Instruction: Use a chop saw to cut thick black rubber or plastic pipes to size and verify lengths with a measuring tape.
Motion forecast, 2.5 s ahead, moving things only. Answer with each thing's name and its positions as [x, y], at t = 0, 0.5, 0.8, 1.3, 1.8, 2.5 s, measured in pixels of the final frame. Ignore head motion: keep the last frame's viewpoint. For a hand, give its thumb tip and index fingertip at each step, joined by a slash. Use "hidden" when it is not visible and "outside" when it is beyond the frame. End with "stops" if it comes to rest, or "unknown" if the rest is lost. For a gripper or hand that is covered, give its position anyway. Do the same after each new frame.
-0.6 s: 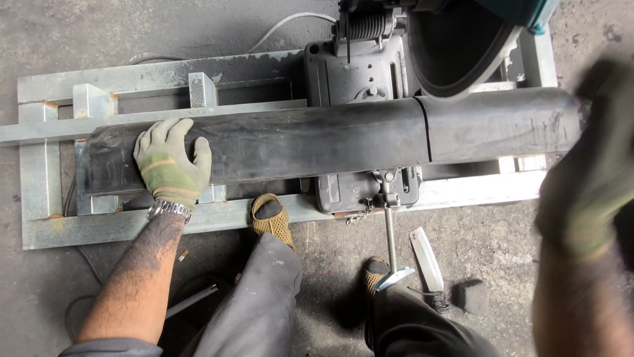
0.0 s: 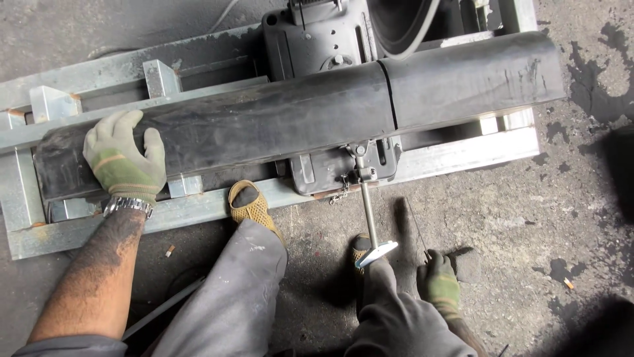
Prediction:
long steel knife with dark wrapped handle: [421, 243] [404, 194] [399, 195] [394, 174] [403, 191] [413, 211]
right hand: [424, 267]/[433, 251] [406, 231]/[411, 225] [397, 288]/[390, 265] [397, 202]/[404, 202] [380, 164]/[387, 166] [411, 241]/[426, 227]

